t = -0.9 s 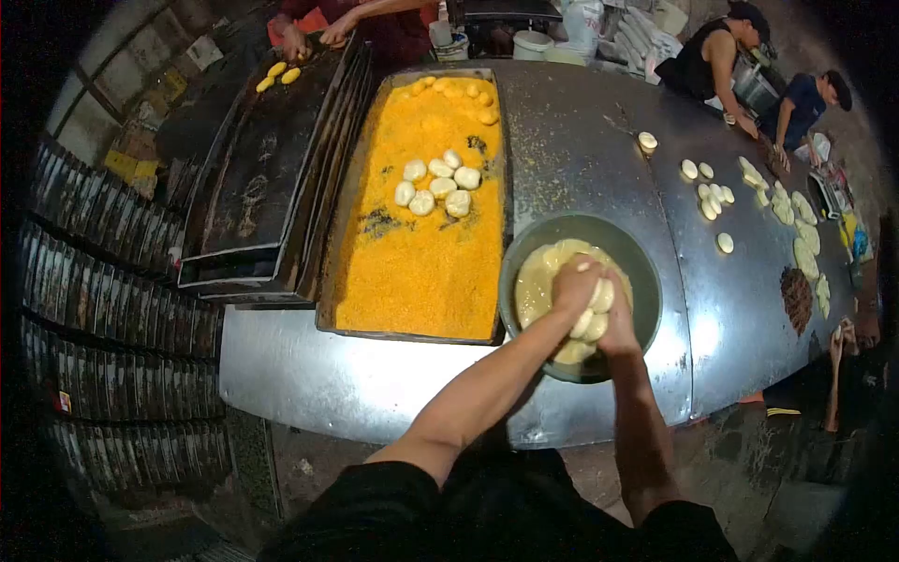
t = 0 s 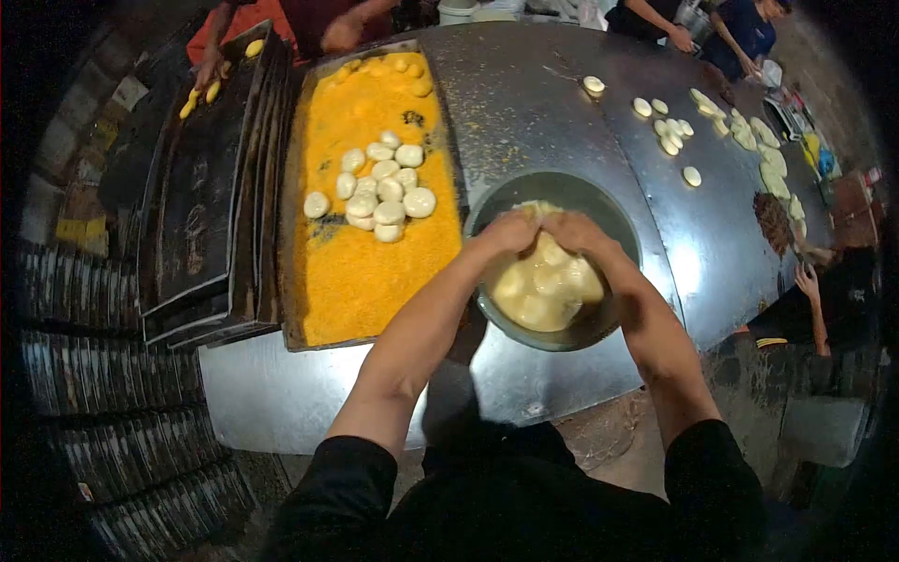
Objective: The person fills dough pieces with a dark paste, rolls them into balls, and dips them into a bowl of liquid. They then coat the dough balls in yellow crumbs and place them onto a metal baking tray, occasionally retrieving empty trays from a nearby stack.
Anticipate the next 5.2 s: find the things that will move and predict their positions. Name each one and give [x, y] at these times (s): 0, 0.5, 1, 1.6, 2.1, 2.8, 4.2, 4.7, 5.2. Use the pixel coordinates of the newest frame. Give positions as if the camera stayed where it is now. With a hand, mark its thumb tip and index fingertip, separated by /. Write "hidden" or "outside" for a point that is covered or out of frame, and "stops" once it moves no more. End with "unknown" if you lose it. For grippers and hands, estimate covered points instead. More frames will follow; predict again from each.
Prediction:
second handful of white dough balls: [548, 267] [536, 305] [571, 275] [355, 179] hidden hidden hidden hidden hidden
pile of crumb-coated dough balls: [382, 176] [382, 176] [382, 176] [382, 176] [382, 176] [382, 176] [370, 179] [369, 196] [370, 197]
left hand: [543, 218]/[533, 215] [536, 259]/[534, 275] [560, 236]/[556, 240] [478, 216]/[475, 199] [538, 263]/[530, 253] [342, 224]/[349, 220] [322, 140]/[331, 140] [321, 181]/[322, 185] [324, 226]/[320, 227]
right hand: [542, 219]/[548, 220] [541, 263]/[528, 276] [576, 247]/[565, 237] [500, 242]/[506, 227] [551, 303]/[545, 292] [378, 214]/[375, 213] [362, 110]/[367, 126] [384, 160]/[405, 162] [391, 226]/[412, 218]

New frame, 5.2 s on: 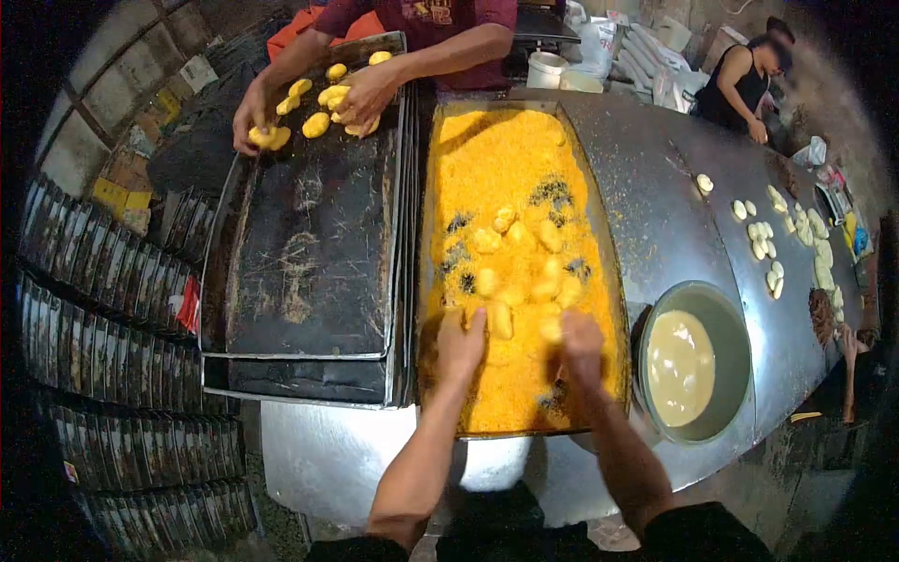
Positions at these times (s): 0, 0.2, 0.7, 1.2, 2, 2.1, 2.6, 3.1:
pile of crumb-coated dough balls: [523, 274] [521, 292] [522, 289] [526, 242] [499, 238] [510, 239] [523, 234] [528, 275]
left hand: [488, 304]/[466, 297] [485, 285]/[482, 289] [477, 298]/[471, 295] [461, 225]/[460, 229] [459, 190]/[447, 194] [461, 187]/[463, 192] [495, 193]/[499, 199] [505, 233]/[503, 237]
right hand: [552, 314]/[566, 306] [568, 285]/[553, 289] [562, 295]/[568, 280] [573, 206]/[572, 208] [485, 178]/[493, 169] [488, 186]/[493, 185] [526, 178]/[524, 191] [544, 220]/[533, 228]

